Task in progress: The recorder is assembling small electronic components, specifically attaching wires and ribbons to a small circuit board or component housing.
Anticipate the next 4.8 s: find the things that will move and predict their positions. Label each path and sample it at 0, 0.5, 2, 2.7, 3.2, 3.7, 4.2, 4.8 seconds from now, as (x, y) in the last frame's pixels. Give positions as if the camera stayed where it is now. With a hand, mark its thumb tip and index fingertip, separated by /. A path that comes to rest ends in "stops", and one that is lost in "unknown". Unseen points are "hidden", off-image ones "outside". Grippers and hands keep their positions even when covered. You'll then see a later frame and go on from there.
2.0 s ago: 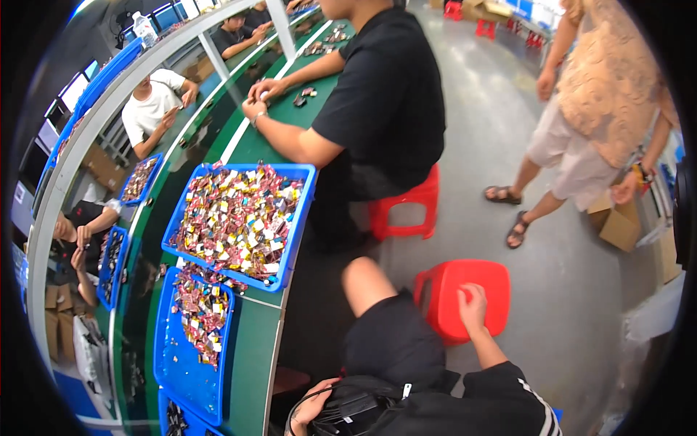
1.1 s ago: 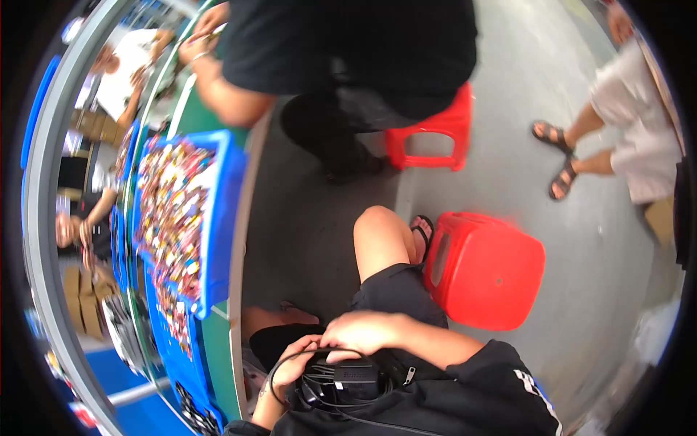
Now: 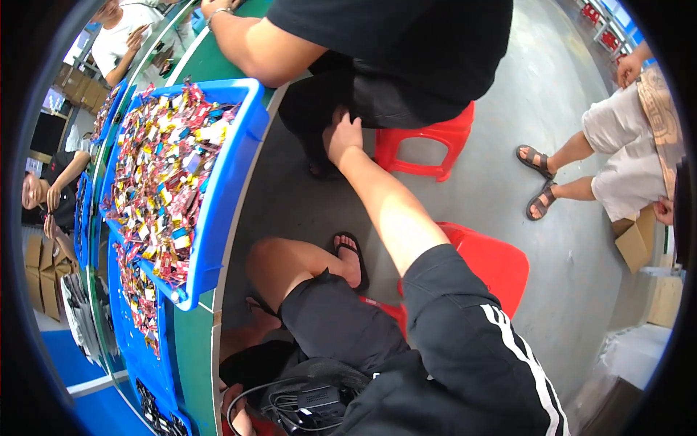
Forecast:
red plastic stool: (488, 267) (488, 267) (488, 267) (488, 267) (488, 267) (456, 261) (393, 254) (381, 262)
left hand: (238, 396)/(235, 387) (227, 389)/(223, 382) (250, 372)/(249, 369) (247, 377)/(246, 372) (239, 393)/(239, 388) (261, 417)/(261, 410) outside (146, 406)/(142, 403)
right hand: (332, 141)/(337, 133) (337, 144)/(339, 133) (342, 218)/(341, 214) (342, 248)/(348, 245) (364, 272)/(369, 262) (452, 313)/(455, 296) (349, 270)/(353, 257) (327, 272)/(326, 260)

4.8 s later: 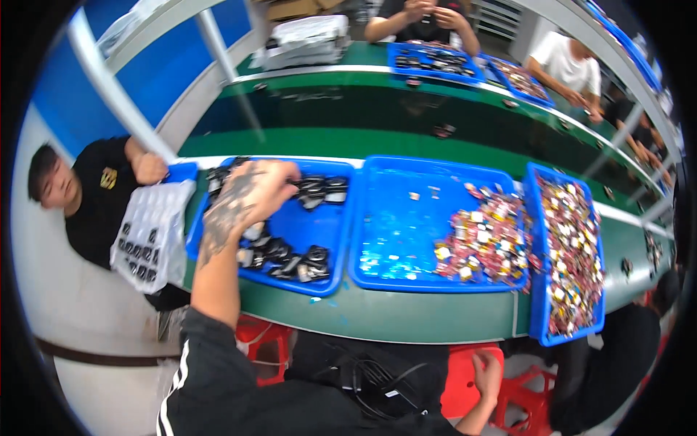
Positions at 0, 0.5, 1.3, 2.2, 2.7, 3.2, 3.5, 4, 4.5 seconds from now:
small black device housing: hidden hidden hidden (607, 340) hidden hidden hidden (396, 265) (395, 232)
left hand: (295, 193)/(293, 181) (337, 213)/(338, 207) (380, 178)/(389, 168) (313, 188)/(313, 177) (325, 199)/(323, 187) (317, 200)/(322, 176) (322, 200)/(329, 176) (398, 251)/(412, 255) (383, 223)/(388, 217)
right hand: (474, 357)/(478, 351) (466, 361)/(472, 348) (459, 369)/(463, 349) (575, 379)/(578, 355) (543, 359)/(543, 354) (486, 393)/(478, 396) (493, 392)/(478, 398) (387, 281)/(402, 228) (502, 229)/(504, 224)

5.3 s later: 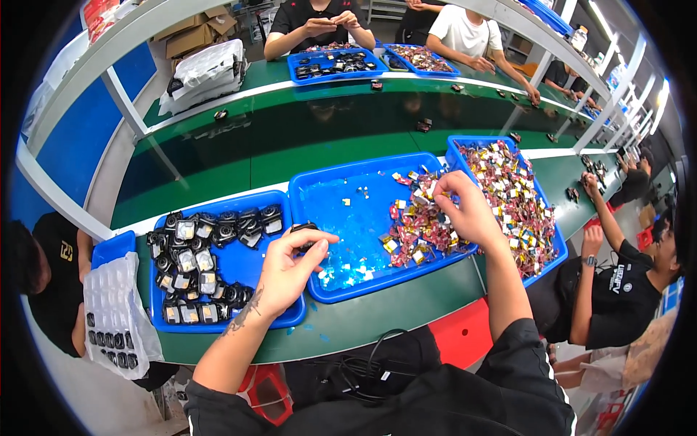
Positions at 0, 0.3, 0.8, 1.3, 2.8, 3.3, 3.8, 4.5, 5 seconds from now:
small black device housing: (305, 233) (309, 230) (343, 245) (330, 244) (351, 234) (352, 238) (336, 230) (344, 249) (350, 266)
red circuit board with wired battery: (440, 201) (435, 209) (376, 248) (349, 238) (378, 246) (378, 246) (347, 252) (360, 267) (361, 262)
left hand: (327, 244)/(335, 241) (332, 244)/(338, 237) (368, 266)/(364, 250) (344, 247)/(350, 246) (335, 253)/(336, 220) (334, 257)/(340, 223) (319, 243)/(319, 210) (343, 269)/(348, 251) (354, 279)/(359, 270)
right hand: (440, 195)/(441, 194) (434, 207)/(436, 206) (373, 245)/(376, 240) (371, 243)/(364, 233) (343, 245)/(340, 237) (342, 249)/(348, 245) (354, 257)/(356, 235) (366, 264)/(365, 255) (366, 269)/(371, 257)

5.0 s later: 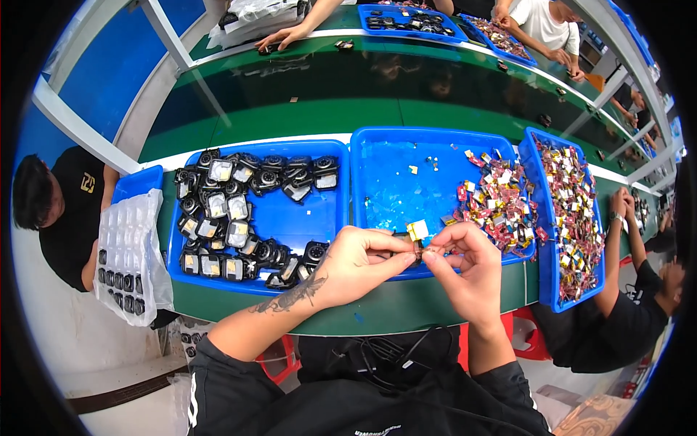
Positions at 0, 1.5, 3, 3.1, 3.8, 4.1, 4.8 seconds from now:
small black device housing: (401, 242) (427, 266) hidden hidden outside hidden hidden
red circuit board with wired battery: (418, 242) (438, 262) hidden hidden outside hidden hidden
left hand: (409, 262)/(415, 252) (425, 283)/(427, 243) (416, 320)/(435, 321) (416, 320)/(436, 321) (415, 336)/(440, 330) (420, 327)/(439, 323) (418, 315)/(440, 307)
right hand: (426, 254)/(434, 242) (432, 276)/(447, 247) unknown

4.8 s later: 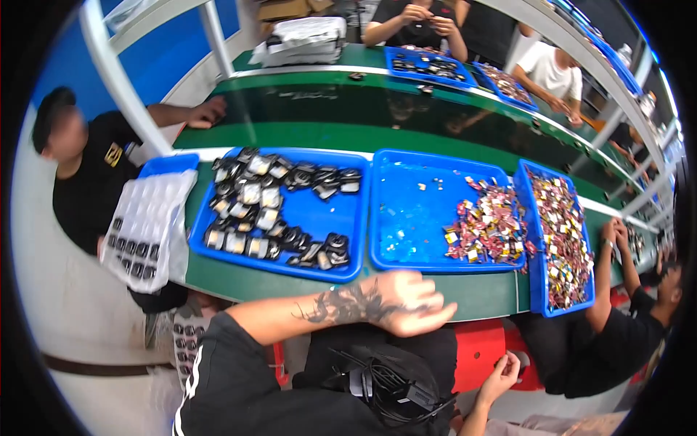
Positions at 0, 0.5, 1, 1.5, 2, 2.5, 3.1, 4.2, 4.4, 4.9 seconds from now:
small black device housing: (335, 243) (334, 241) (396, 202) (417, 205) (416, 218) (409, 216) (405, 214) (432, 210) (431, 212) (437, 222)
red circuit board with wired battery: hidden hidden (510, 231) (454, 230) (442, 231) (432, 224) (411, 223) (439, 230) (440, 231) (448, 235)
left hand: (421, 304)/(441, 296) (337, 256)/(337, 230) (400, 204)/(404, 196) (429, 221)/(434, 201) (431, 242)/(433, 232) (425, 234)/(426, 229) (409, 226)/(415, 210) (419, 232)/(427, 209) (417, 233)/(426, 212) (419, 237)/(428, 217)
right hand: (505, 357)/(505, 354) (509, 256)/(514, 250) (513, 238)/(513, 231) (469, 236)/(467, 228) (439, 227)/(445, 223) (443, 232)/(442, 209) (422, 233)/(424, 227) (432, 228)/(436, 222) (431, 228)/(436, 222) (437, 229)/(455, 228)

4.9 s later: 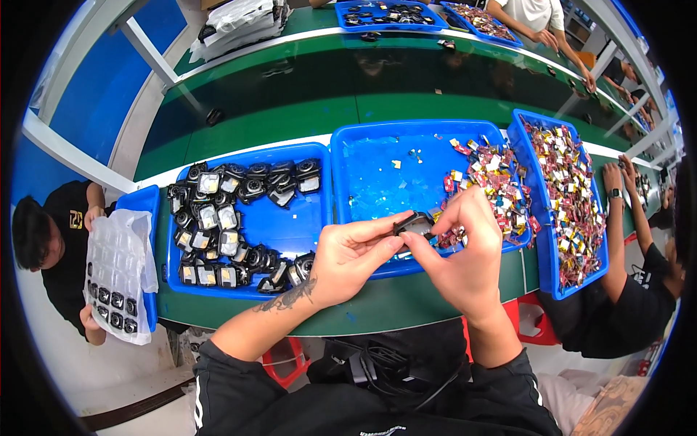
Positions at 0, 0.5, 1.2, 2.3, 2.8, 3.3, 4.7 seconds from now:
small black device housing: (414, 226) (403, 209) (397, 231) (407, 230) (375, 215) (389, 101) (422, 97)
red circuit board with wired battery: (431, 235) (417, 234) (416, 246) (421, 229) (381, 213) (388, 96) (420, 93)
left hand: (396, 242)/(405, 212) (391, 225)/(396, 188) (400, 249)/(413, 233) (408, 249)/(412, 223) (391, 227)/(376, 183) (313, 196)/(309, 175) (375, 219)/(385, 204)
right hand: (416, 231)/(439, 230) (427, 236)/(430, 221) (432, 238)/(431, 232) (423, 241)/(441, 212) (408, 217)/(413, 183) (405, 102)/(415, 88) (497, 192)/(501, 189)

